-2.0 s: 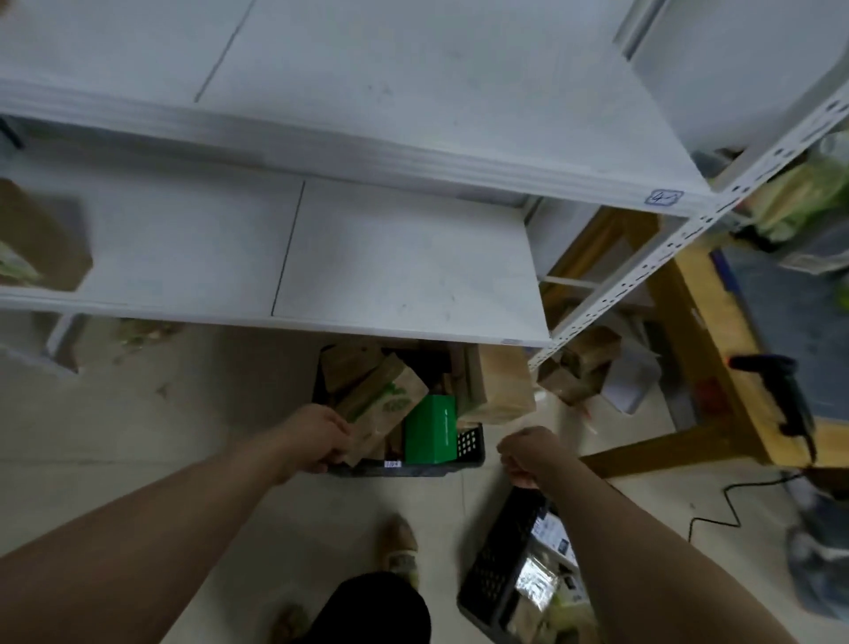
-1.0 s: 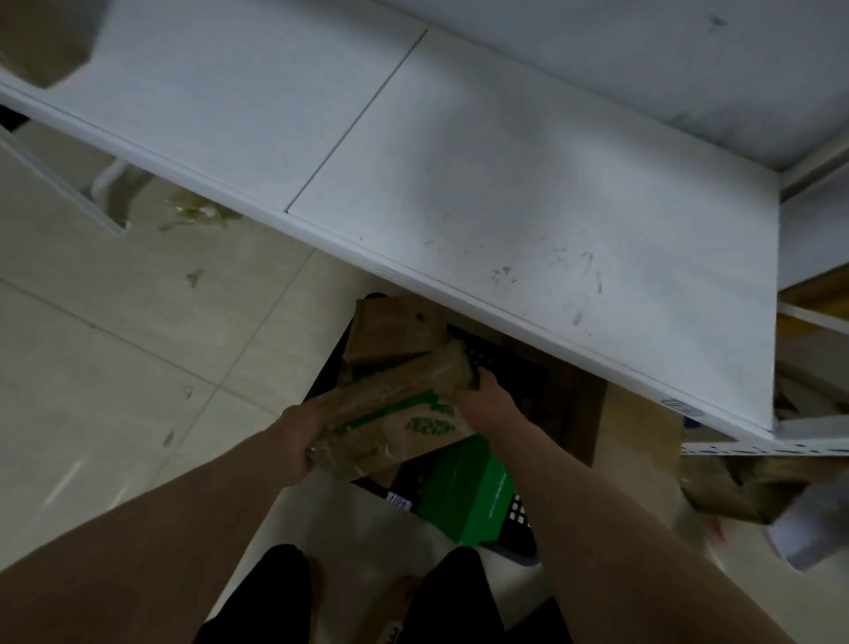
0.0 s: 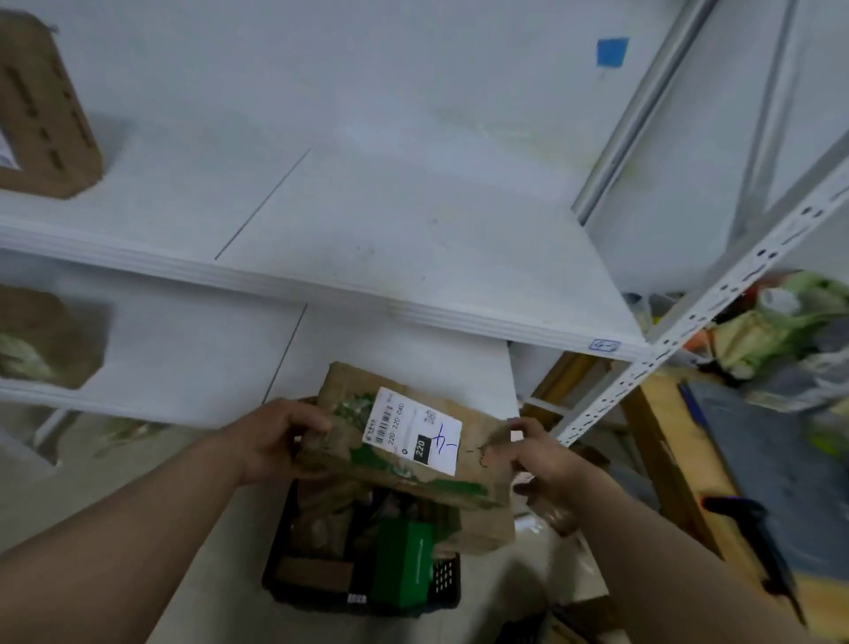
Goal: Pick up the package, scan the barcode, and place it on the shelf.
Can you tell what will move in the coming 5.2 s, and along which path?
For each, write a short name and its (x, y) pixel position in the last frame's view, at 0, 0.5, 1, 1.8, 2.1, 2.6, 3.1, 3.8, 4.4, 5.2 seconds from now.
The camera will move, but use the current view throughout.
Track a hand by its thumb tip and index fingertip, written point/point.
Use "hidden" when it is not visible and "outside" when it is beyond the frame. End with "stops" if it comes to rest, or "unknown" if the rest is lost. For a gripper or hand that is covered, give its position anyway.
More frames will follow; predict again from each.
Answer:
cardboard package with green print: (409, 438) (500, 498) (608, 505) (620, 489) (601, 493) (610, 500) (608, 507) (602, 499) (378, 499) (150, 383)
black corded barcode scanner: (753, 534) (753, 534) (753, 534) (728, 530) (729, 515) (726, 520) (734, 518) (769, 557) hidden hidden
left hand: (331, 432)/(349, 415) (472, 427)/(472, 370) (628, 458)/(601, 406) (669, 460)/(624, 410) (653, 464)/(603, 421) (657, 467)/(606, 426) (655, 471)/(613, 427) (651, 468)/(619, 411) (356, 483)/(358, 395) outside
right hand: (488, 461)/(495, 430) (506, 470)/(494, 408) (650, 487)/(622, 448) (731, 537)/(734, 534) (729, 527)/(711, 515) (729, 529)/(705, 513) (744, 528)/(742, 516) (736, 484)/(734, 445) (417, 465)/(393, 384) (89, 370)/(142, 315)

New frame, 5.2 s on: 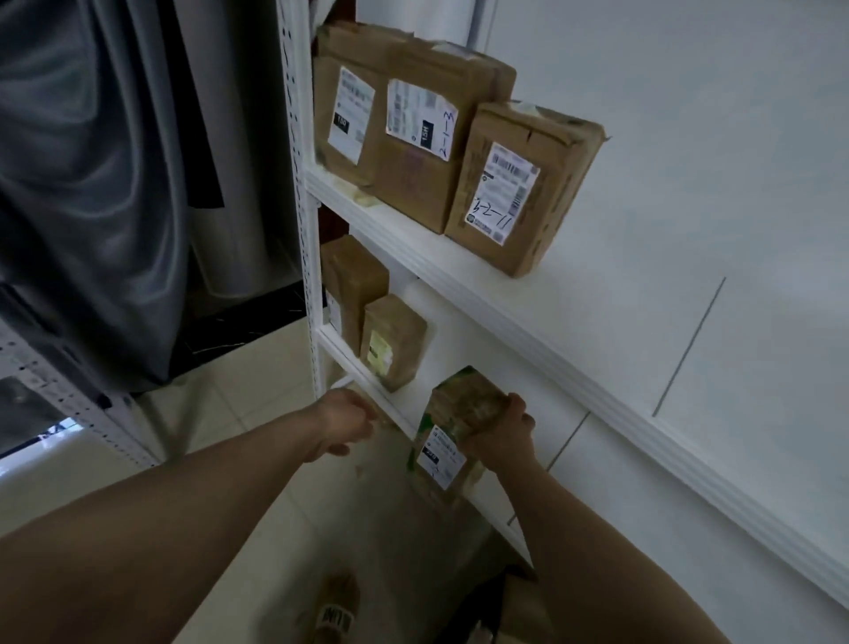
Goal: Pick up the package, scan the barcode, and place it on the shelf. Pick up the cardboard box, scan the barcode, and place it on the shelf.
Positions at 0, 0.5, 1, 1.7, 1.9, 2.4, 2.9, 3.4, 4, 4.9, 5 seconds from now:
cardboard package with green print: (454, 436) (444, 408) (436, 384) (433, 359) stops
left hand: (367, 427)/(373, 416) (356, 352)/(363, 351) (352, 337)/(353, 336) (408, 447)/(410, 446) (447, 562)/(449, 556) outside outside outside outside outside outside

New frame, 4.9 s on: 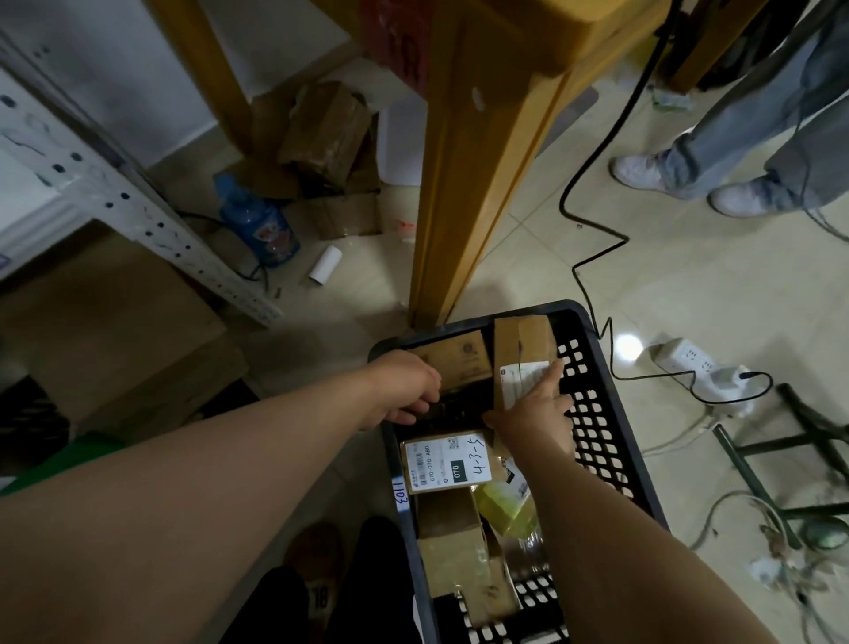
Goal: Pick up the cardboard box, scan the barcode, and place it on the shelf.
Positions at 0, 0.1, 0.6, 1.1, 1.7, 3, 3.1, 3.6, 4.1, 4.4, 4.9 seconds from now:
flat plain cardboard box with small label: (524, 365) (521, 370) (432, 397) outside hidden hidden hidden hidden hidden hidden outside
left hand: (433, 392)/(444, 383) (433, 396)/(444, 390) (444, 251)/(389, 350) unknown
right hand: (480, 422)/(562, 360) (483, 423)/(559, 366) (501, 523)/(500, 355) unknown

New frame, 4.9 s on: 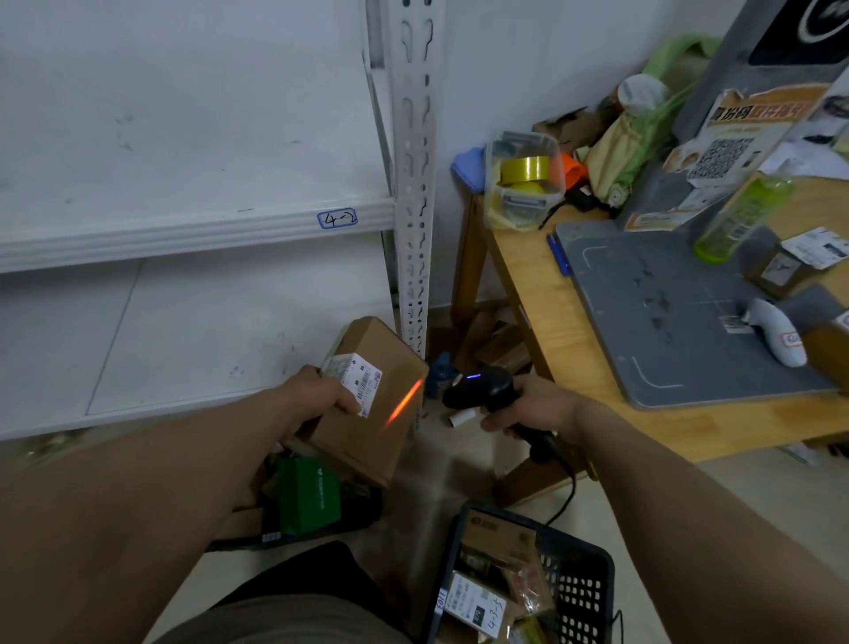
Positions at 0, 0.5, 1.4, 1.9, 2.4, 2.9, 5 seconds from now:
black corded barcode scanner: (499, 402) (465, 390) (547, 360) (593, 376) (605, 363) stops
flat plain cardboard box with small label: (365, 401) (358, 408) (395, 403) (427, 384) (399, 383) (230, 414) outside
left hand: (359, 409)/(330, 382) (347, 423)/(322, 390) (383, 413)/(365, 385) (413, 390)/(402, 369) (361, 401)/(350, 357) (73, 491)/(88, 397) outside
right hand: (486, 431)/(481, 408) (441, 417)/(434, 394) (537, 378)/(540, 366) (599, 387)/(605, 381) (460, 358)/(460, 330) (193, 422)/(200, 356) outside

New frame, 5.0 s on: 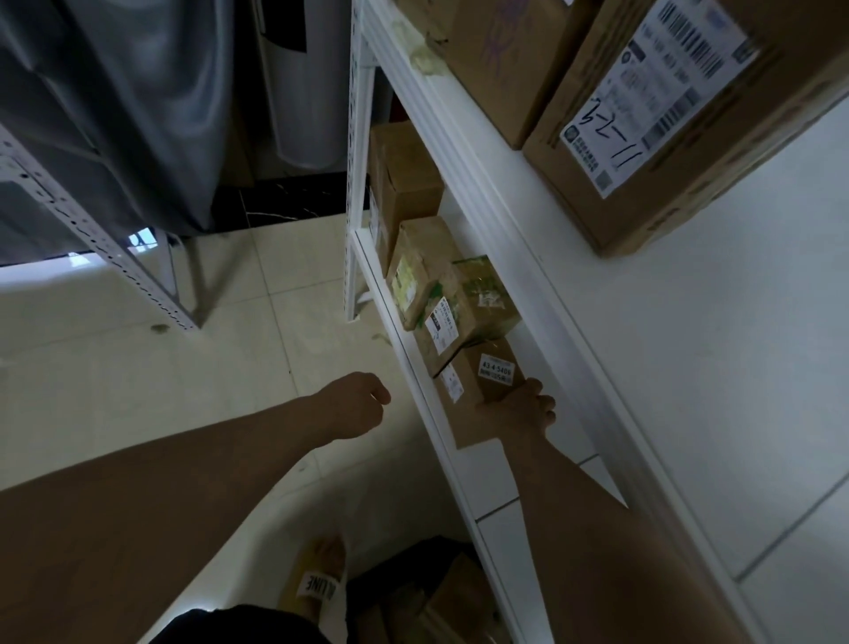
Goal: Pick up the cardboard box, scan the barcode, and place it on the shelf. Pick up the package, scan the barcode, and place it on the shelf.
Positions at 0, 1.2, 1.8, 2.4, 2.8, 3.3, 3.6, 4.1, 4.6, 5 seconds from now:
left hand: (374, 407)/(383, 400) outside outside outside outside outside outside unknown
right hand: (494, 397)/(521, 385) outside outside outside outside outside outside unknown

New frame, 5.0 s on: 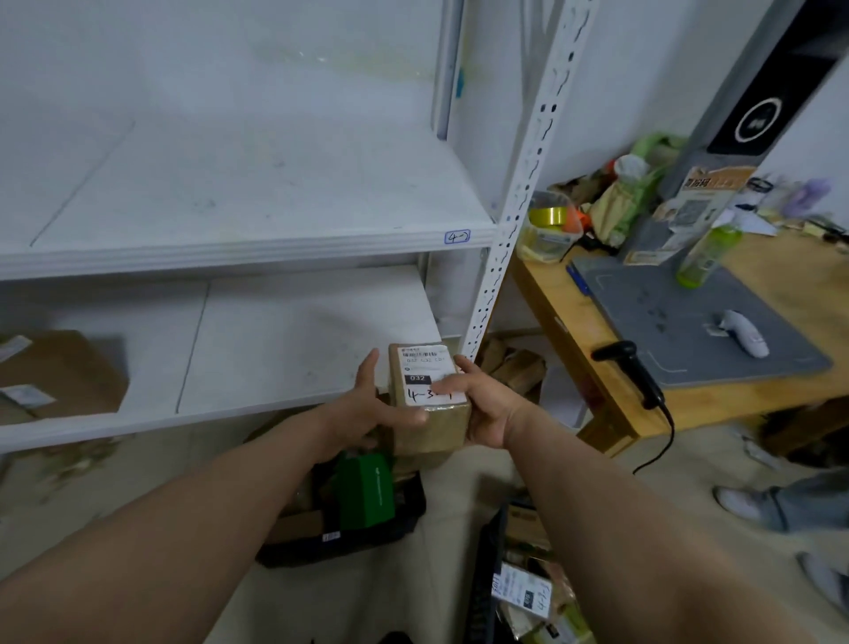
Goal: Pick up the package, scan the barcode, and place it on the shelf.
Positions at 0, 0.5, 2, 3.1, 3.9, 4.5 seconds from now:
black corded barcode scanner: (631, 368) (631, 368) (613, 368) (577, 342) (611, 363) (621, 366)
small taped cardboard package marked 4-3-7: (427, 396) (396, 403) (541, 348) (505, 342) (558, 330) (562, 339)
left hand: (430, 425)/(378, 349) (382, 433)/(361, 360) (548, 348)/(512, 335) (517, 346)/(479, 331) (563, 336)/(538, 319) (566, 343)/(540, 324)
right hand: (428, 398)/(438, 364) (409, 377)/(423, 357) (627, 370)/(631, 372) (580, 341)/(578, 338) (619, 354)/(619, 356) (627, 354)/(644, 341)

